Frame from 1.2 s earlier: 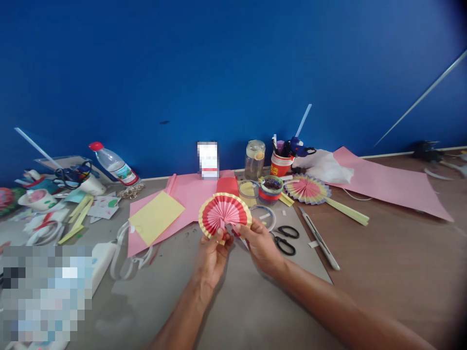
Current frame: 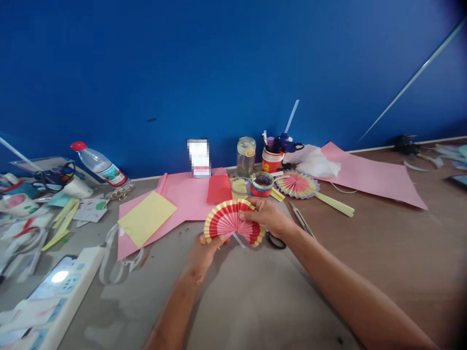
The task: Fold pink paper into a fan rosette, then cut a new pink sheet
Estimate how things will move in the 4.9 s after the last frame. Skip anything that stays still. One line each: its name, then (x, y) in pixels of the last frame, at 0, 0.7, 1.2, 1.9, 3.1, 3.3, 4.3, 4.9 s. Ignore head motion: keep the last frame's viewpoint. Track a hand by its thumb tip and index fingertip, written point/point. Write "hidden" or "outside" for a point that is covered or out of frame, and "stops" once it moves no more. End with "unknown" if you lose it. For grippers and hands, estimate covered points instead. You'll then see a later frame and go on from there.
red and pink paper rosette with yellow rim: (234, 219) (233, 216) (231, 214) (233, 215) (235, 219) (234, 219) (216, 209) (219, 208)
left hand: (228, 234)/(229, 235) (228, 231)/(229, 231) (228, 229)/(229, 230) (227, 230)/(235, 239) (230, 233)/(238, 242) (228, 232)/(231, 240) unknown
right hand: (239, 217)/(239, 213) (238, 208)/(243, 206) (239, 206)/(243, 203) (240, 206)/(244, 205) (241, 209)/(243, 206) (240, 209)/(245, 207) (237, 216)/(228, 212) (233, 218)/(232, 213)

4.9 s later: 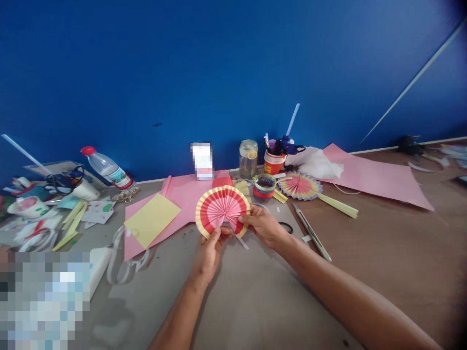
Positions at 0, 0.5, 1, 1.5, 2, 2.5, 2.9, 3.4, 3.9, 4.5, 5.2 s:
red and pink paper rosette with yellow rim: (223, 209) (227, 203) (232, 196) (234, 195) (231, 192) (233, 193) (232, 193) (231, 191) (228, 187) (227, 198) (226, 196)
yellow paper sheet: (153, 220) (153, 220) (153, 220) (153, 220) (153, 220) (152, 211) (159, 201) (208, 232) (267, 270) (266, 265) (266, 265)
left hand: (220, 227)/(227, 231) (215, 223)/(217, 223) (208, 223)/(207, 221) (196, 223)/(193, 219) (195, 223)/(193, 215) (159, 226)/(159, 219) (149, 214)/(152, 214) unknown
right hand: (236, 219)/(236, 214) (241, 214)/(242, 209) (243, 207)/(249, 208) (244, 204)/(243, 201) (242, 205)/(240, 192) (243, 204)/(245, 192) (243, 206)/(243, 194) (246, 202)/(248, 199) (252, 201)/(249, 188) (245, 207)/(243, 196) (247, 202)/(245, 193)

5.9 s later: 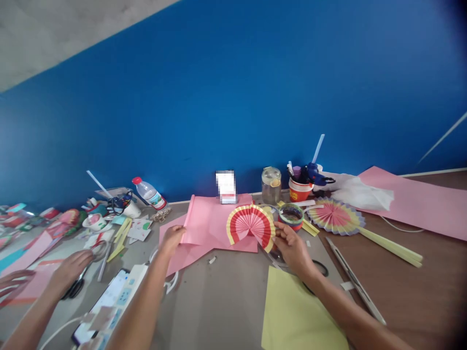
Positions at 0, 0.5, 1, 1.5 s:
left hand: (188, 227)/(187, 228) (186, 236)/(187, 240) (189, 239)/(190, 233) (189, 234)/(191, 228)
right hand: (273, 236)/(270, 224) (270, 240)/(268, 228) (252, 219)/(247, 206) (236, 167)/(235, 175)

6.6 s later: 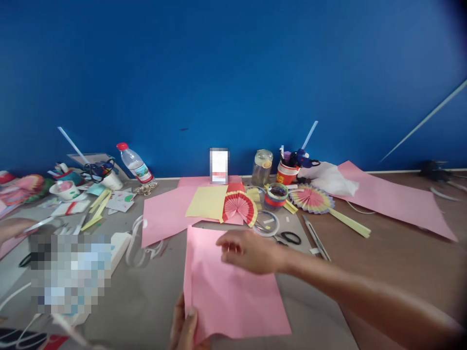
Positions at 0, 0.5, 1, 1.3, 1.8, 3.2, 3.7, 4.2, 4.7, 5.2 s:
pink paper sheet with folded edge: hidden (189, 292) (229, 251) (233, 237) (228, 234) (220, 246) stops
right hand: (222, 255)/(216, 247) outside/(191, 331) (260, 245)/(245, 239) (278, 277)/(251, 261) (245, 286)/(245, 283) (253, 308)/(252, 309) (255, 296)/(252, 305) (253, 296)/(251, 300) (254, 298)/(253, 301) (257, 299)/(255, 303)

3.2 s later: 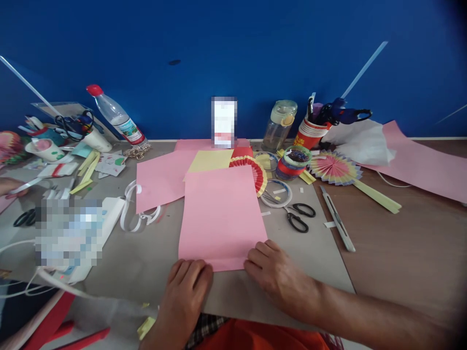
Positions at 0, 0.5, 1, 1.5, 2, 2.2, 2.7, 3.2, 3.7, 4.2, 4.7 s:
black-handled scissors: (296, 214) (296, 214) (296, 214) (296, 214) (296, 214) (296, 214) (296, 214) (296, 214) (296, 214) (297, 213) (306, 227)
left hand: (200, 277)/(214, 268) (197, 270)/(213, 268) (202, 269)/(211, 261) (200, 270)/(208, 264) (194, 273)/(206, 265) (189, 284)/(205, 267) (176, 290)/(193, 268) (201, 292)/(215, 276) (228, 274)/(242, 266) (232, 263)/(244, 260) (235, 262)/(244, 260)
right hand: (256, 276)/(254, 278) (258, 265)/(255, 274) (255, 265)/(254, 269) (257, 266)/(256, 270) (259, 268)/(257, 271) (264, 269)/(258, 274) (269, 271)/(259, 273) (261, 270)/(259, 271) (282, 228)/(279, 227) (306, 219)/(301, 212) (317, 234)/(304, 221)

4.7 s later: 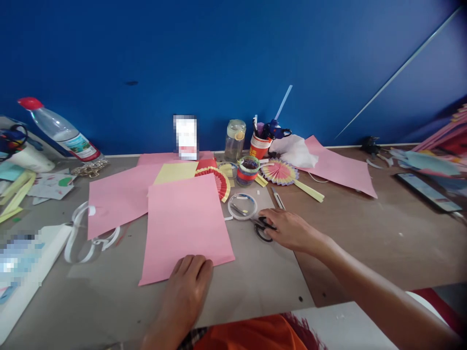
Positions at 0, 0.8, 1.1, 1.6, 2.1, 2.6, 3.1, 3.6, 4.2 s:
silver utility knife: (279, 201) (281, 200) (251, 228) (245, 248) (253, 254) (253, 256) (251, 256) (247, 248) (218, 259)
right hand: (269, 229)/(260, 219) (290, 213)/(287, 201) (268, 239)/(261, 235) (264, 257)/(250, 253) (274, 260)/(258, 262) (278, 259)/(259, 262) (275, 259)/(255, 260) (252, 268)/(239, 255) (236, 257)/(228, 258)

